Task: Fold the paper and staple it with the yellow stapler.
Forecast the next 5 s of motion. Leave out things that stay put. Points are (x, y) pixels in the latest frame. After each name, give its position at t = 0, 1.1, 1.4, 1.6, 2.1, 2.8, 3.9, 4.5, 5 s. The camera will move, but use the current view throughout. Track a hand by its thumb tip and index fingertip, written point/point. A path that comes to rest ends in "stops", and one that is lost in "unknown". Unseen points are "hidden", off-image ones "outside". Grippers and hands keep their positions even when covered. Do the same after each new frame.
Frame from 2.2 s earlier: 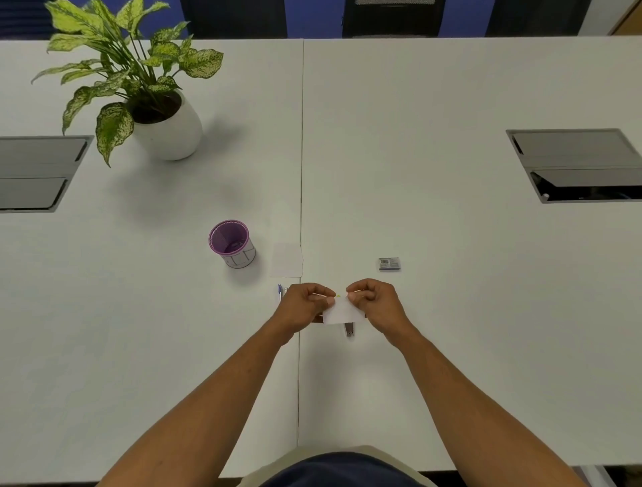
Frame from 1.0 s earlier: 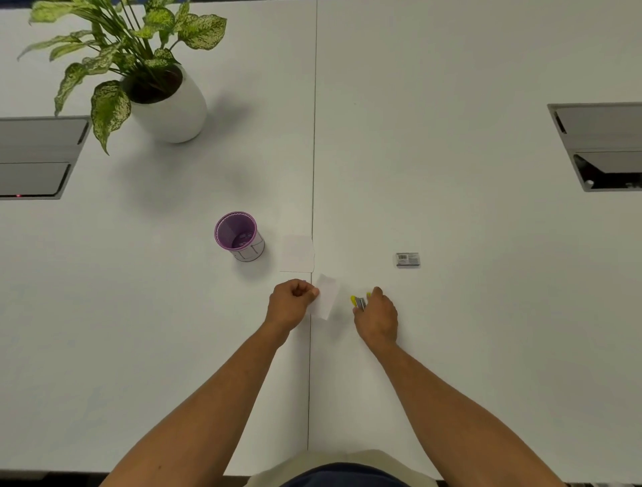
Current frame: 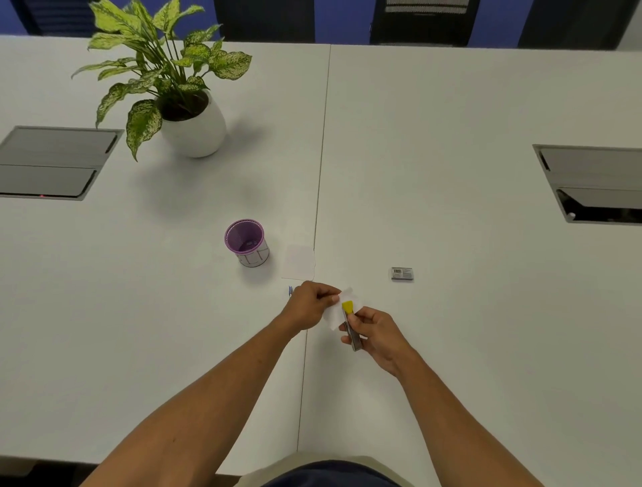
left hand: (337, 295)/(341, 294) (340, 294)/(342, 295) (333, 288)/(335, 289) (331, 289)/(334, 290) (329, 289)/(329, 288) (328, 296)/(330, 295) (330, 295)/(330, 300) (329, 291)/(326, 303) (318, 294)/(319, 297)
right hand: (347, 316)/(340, 313) (346, 320)/(346, 315) (352, 327)/(363, 320) (357, 322)/(367, 312) (362, 312)/(375, 315) (357, 329)/(369, 333) (356, 301)/(355, 303) (359, 299)/(354, 310) (342, 300)/(343, 292)

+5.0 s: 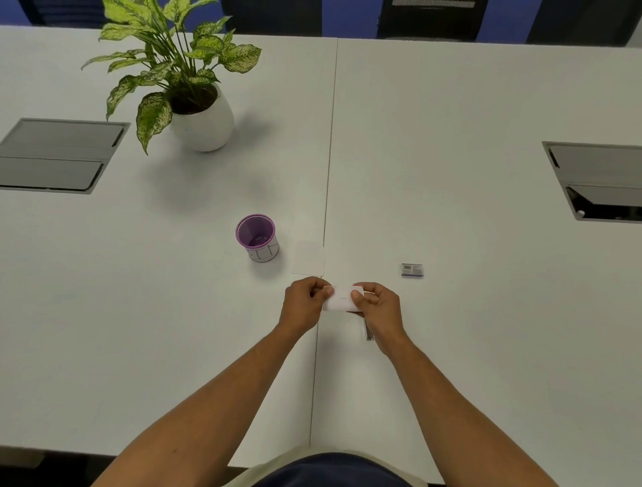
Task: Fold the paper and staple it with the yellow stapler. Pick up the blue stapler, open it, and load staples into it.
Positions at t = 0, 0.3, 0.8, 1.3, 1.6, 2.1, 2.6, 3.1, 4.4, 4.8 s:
folded white paper: (342, 298) (327, 286) (254, 232) stops
blue-tipped metal stapler: (299, 290) (299, 290) (299, 290) (299, 290) (299, 290) (300, 286) (305, 289) (303, 274) (320, 308) (324, 316)
left hand: (329, 288)/(331, 291) (315, 280)/(314, 281) (236, 226)/(241, 232) (262, 224)/(246, 215) (291, 280)/(283, 270) (305, 297)/(306, 286) (309, 287)/(309, 283) (302, 264)/(309, 277) (327, 263)/(332, 252) (324, 271)/(329, 268)
right hand: (352, 294)/(353, 287) (339, 279)/(335, 279) (326, 290)/(320, 289) (324, 296)/(321, 294) (311, 293)/(315, 285) (311, 297)/(313, 286) (317, 292)/(318, 289) (316, 269)/(314, 266) (331, 282)/(318, 289) (330, 293)/(320, 292)

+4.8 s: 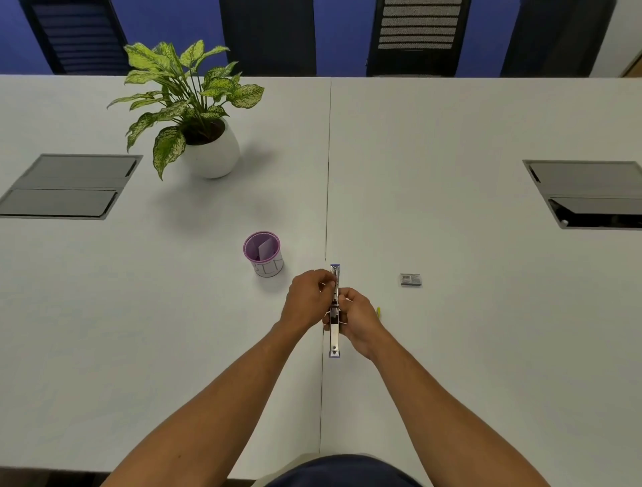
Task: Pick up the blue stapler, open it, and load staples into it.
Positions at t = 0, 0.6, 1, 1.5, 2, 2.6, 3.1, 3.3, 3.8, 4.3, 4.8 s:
blue-tipped metal stapler: (335, 311) (341, 313) (339, 310) (327, 312) (308, 313) (312, 307) (309, 318) stops
small staple box: (410, 279) (410, 279) (410, 279) (410, 279) (410, 279) (410, 279) (403, 282) (380, 290) (355, 312) (354, 308) (354, 306)
left hand: (331, 280)/(335, 277) (337, 303)/(345, 289) (341, 316)/(345, 298) (329, 317)/(330, 309) (304, 319)/(304, 321) (310, 320)/(306, 321) (312, 305)/(301, 293) (333, 308)/(327, 285) (345, 318)/(345, 301) stops
right hand: (337, 301)/(327, 300) (343, 305)/(329, 302) (339, 304)/(330, 300) (337, 313)/(323, 308) (370, 308)/(367, 305) (411, 291)/(416, 273) (412, 294)/(404, 280) (382, 296)/(377, 286) (353, 321)/(354, 305) (354, 306)/(367, 304) (355, 306)/(356, 305)

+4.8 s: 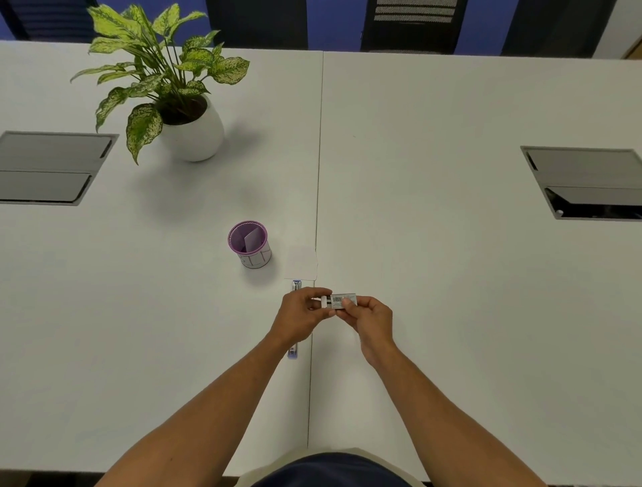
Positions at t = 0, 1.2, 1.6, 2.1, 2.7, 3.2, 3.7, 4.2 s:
small staple box: (343, 301) (346, 303) (348, 305) stops
strip of staples: hidden hidden hidden (324, 297) (280, 310) (283, 317) hidden hidden
left hand: (333, 313)/(331, 293) (326, 298)/(327, 295) (328, 298)/(324, 298) (317, 299)/(317, 302) (278, 311)/(276, 316) (276, 303)/(276, 302) (334, 313)/(334, 294) (336, 315)/(336, 295)
right hand: (344, 302)/(345, 300) (349, 303)/(346, 302) (353, 304)/(351, 304) (357, 307)/(355, 307) (357, 313)/(357, 311) (359, 309)/(359, 309) (355, 306)/(354, 306) (355, 305)/(355, 306)

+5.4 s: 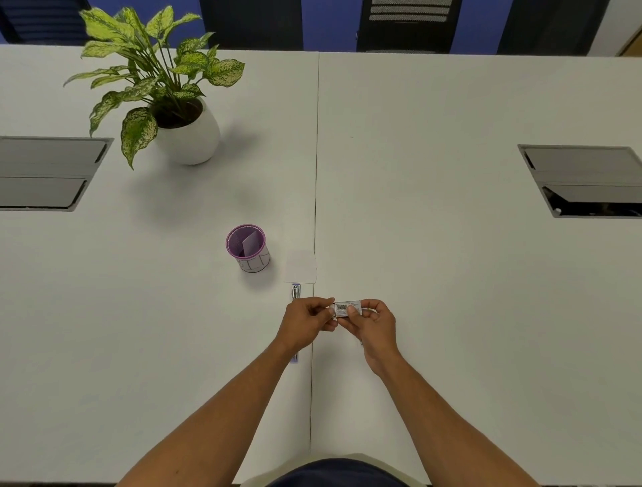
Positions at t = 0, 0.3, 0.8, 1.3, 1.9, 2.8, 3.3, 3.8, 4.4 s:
blue-tipped metal stapler: (295, 321) (295, 321) (295, 321) (295, 321) (295, 321) (316, 323) (327, 333) stops
small staple box: (348, 308) (348, 311) (348, 313) (383, 302) (393, 269) stops
strip of staples: (283, 322) (283, 322) (283, 322) (283, 322) (283, 322) (283, 322) (283, 322) (293, 316) (304, 308)
left hand: (331, 310)/(332, 302) (335, 314)/(336, 306) (335, 305)/(337, 309) (318, 313)/(311, 300) (291, 323)/(295, 315) (308, 315)/(313, 313) (287, 327)/(282, 308) (279, 327)/(285, 328) (307, 310)/(306, 302)
right hand: (349, 309)/(357, 304) (348, 310)/(357, 304) (347, 312)/(342, 302) (383, 307)/(394, 301) (398, 274)/(403, 269) (322, 310)/(314, 317) (323, 322)/(317, 319) stops

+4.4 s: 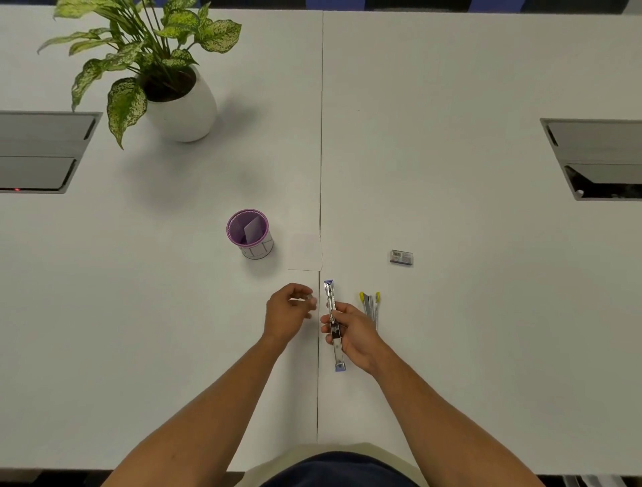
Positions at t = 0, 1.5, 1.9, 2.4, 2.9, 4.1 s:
left hand: (312, 300)/(311, 293) (331, 304)/(317, 281) (320, 296)/(317, 284) (312, 280)/(313, 280) (330, 292)/(322, 275) (322, 293)/(315, 280)

